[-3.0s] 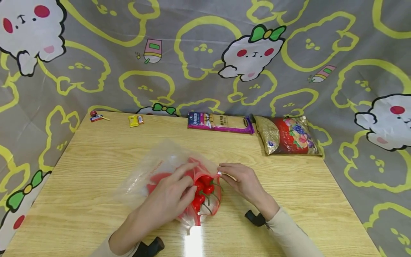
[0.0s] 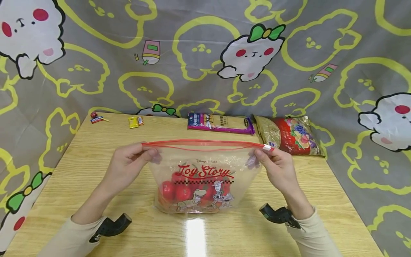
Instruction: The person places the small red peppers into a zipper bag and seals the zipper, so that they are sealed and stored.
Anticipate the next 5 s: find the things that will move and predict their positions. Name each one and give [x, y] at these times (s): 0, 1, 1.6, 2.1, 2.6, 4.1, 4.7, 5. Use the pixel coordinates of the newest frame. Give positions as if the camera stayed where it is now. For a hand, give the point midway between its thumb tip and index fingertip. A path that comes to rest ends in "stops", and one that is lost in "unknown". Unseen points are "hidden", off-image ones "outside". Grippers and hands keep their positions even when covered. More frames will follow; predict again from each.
clear Toy Story zipper bag with red peppers: [200, 176] [197, 175] [190, 173] [189, 170] [195, 174] stops
left hand: [164, 155] [171, 137] [267, 156] [267, 154] [248, 149] [193, 146] [157, 143] [154, 143]
right hand: [260, 153] [268, 149] [273, 150] [272, 154] [272, 149] [265, 150] stops

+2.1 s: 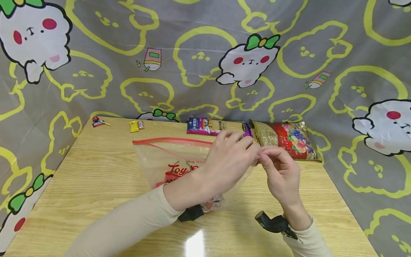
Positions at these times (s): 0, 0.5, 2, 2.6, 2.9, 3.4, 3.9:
clear Toy Story zipper bag with red peppers: [187, 171] [194, 175] [196, 176] [196, 176] [195, 176] [195, 176] [196, 185]
left hand: [262, 155] [244, 151] [191, 148] [157, 144] [154, 144] [168, 150] [168, 166]
right hand: [267, 155] [267, 151] [261, 152] [262, 151] [261, 149] [245, 142] [222, 156]

